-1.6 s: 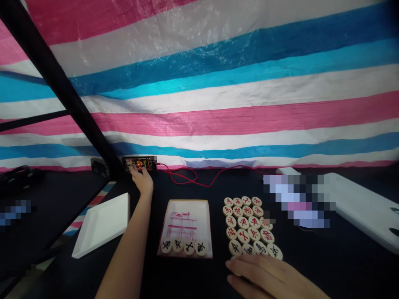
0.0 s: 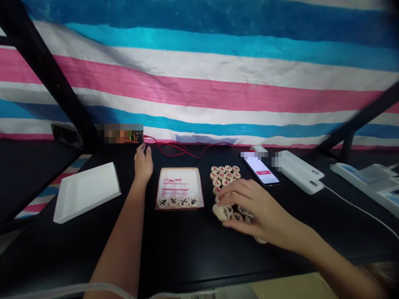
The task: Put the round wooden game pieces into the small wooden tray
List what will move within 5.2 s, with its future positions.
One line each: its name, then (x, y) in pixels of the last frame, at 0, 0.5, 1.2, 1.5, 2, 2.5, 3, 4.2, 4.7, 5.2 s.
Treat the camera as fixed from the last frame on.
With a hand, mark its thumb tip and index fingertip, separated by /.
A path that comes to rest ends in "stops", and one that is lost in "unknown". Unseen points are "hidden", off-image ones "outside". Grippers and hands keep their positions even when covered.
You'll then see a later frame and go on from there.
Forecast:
round wooden piece, black character: (221, 212) (193, 188) (197, 195) hidden hidden hidden hidden (198, 195) stops
right hand: (223, 221)/(218, 209) (194, 191)/(188, 189) (197, 193)/(195, 194) (193, 195)/(190, 198) (193, 197)/(192, 201) (191, 202)/(185, 200) (199, 198)/(192, 197) (237, 203)/(223, 202) (237, 205)/(222, 200) (263, 240)/(252, 233)

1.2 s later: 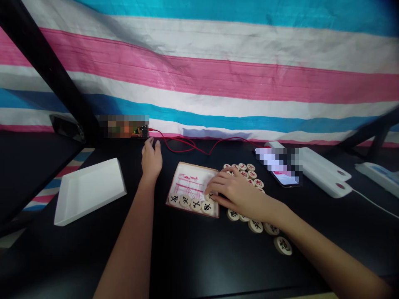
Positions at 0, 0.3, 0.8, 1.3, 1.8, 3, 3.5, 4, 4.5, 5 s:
round wooden piece, black character: (283, 245) (283, 245) (283, 245) (283, 245) (283, 245) (283, 245) (283, 245) (283, 245) (291, 250) (300, 255)
right hand: (212, 195)/(208, 196) (208, 199)/(203, 201) (208, 201)/(205, 204) (205, 206)/(198, 203) (216, 203)/(207, 201) (260, 210)/(243, 208) (260, 212)/(243, 206) (296, 258)/(281, 248) (310, 263)/(290, 256) (313, 267)/(293, 251)

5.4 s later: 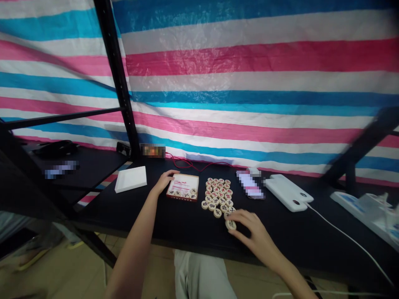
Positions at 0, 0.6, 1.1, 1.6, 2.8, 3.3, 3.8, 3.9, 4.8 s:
round wooden piece, black character: (231, 224) (192, 184) (190, 191) stops
round wooden piece, black character: (204, 204) (204, 204) (204, 204) (204, 204) (204, 204) (202, 206) (185, 184) (183, 185) (183, 190)
right hand: (230, 226)/(225, 219) (190, 187)/(187, 182) (189, 190)/(186, 188) (188, 190)/(186, 188) (208, 206)/(207, 201) (203, 210)/(203, 204) (183, 188)/(183, 183) (182, 189)/(183, 184) (186, 188)/(182, 186)

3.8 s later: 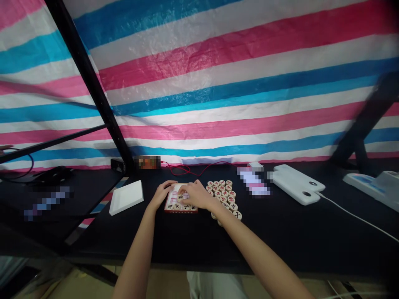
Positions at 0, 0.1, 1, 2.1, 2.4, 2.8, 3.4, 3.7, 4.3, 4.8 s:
round wooden piece, black character: (221, 220) (221, 220) (221, 220) (221, 220) (221, 220) (221, 220) (220, 221) (201, 216) (174, 197) (174, 201)
right hand: (180, 200)/(180, 193) (180, 200)/(180, 194) (184, 199)/(179, 197) (180, 200)/(178, 198) (187, 197)/(183, 191) (222, 223)/(216, 216) (222, 227)/(219, 221) (202, 218)/(198, 213) (175, 201)/(174, 197) (178, 198)/(176, 194)

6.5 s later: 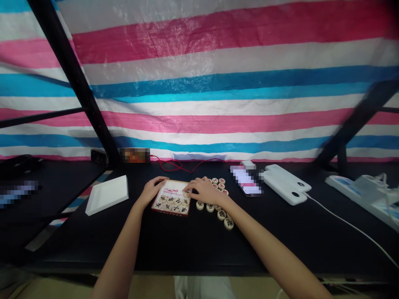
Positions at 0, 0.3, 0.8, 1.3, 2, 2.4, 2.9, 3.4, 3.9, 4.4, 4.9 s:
round wooden piece, black character: (200, 204) (200, 204) (200, 204) (200, 206) (181, 194) stops
round wooden piece, black character: (210, 208) (210, 208) (210, 208) (210, 208) (210, 208) (210, 208) (210, 208) (209, 208) (181, 187) (175, 194) (173, 195)
right hand: (186, 194)/(184, 192) (185, 192)/(184, 193) (198, 194)/(200, 193) (200, 213)/(197, 205) (181, 196)/(179, 191) (181, 198)/(177, 193) (198, 193)/(197, 189) (212, 213)/(207, 208) (178, 193)/(179, 188) (173, 195)/(174, 192) (189, 201)/(185, 195)

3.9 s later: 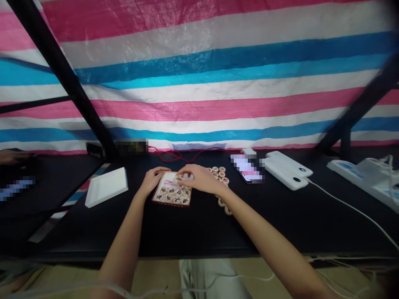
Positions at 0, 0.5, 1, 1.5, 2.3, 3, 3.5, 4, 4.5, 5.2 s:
round wooden piece, black character: (180, 176) (175, 184) (173, 185) (173, 185) hidden hidden hidden hidden hidden hidden
round wooden piece, black character: (228, 211) (228, 211) (228, 211) (236, 212) (170, 180) (169, 184) (169, 184) (167, 185) stops
right hand: (178, 183)/(179, 178) (173, 185)/(175, 182) (189, 190)/(185, 184) (238, 216)/(227, 211) (169, 185)/(168, 178) (164, 184)/(169, 185) (168, 186)/(168, 185) (164, 192)/(163, 186) (167, 188)/(165, 182) (164, 195)/(161, 195)

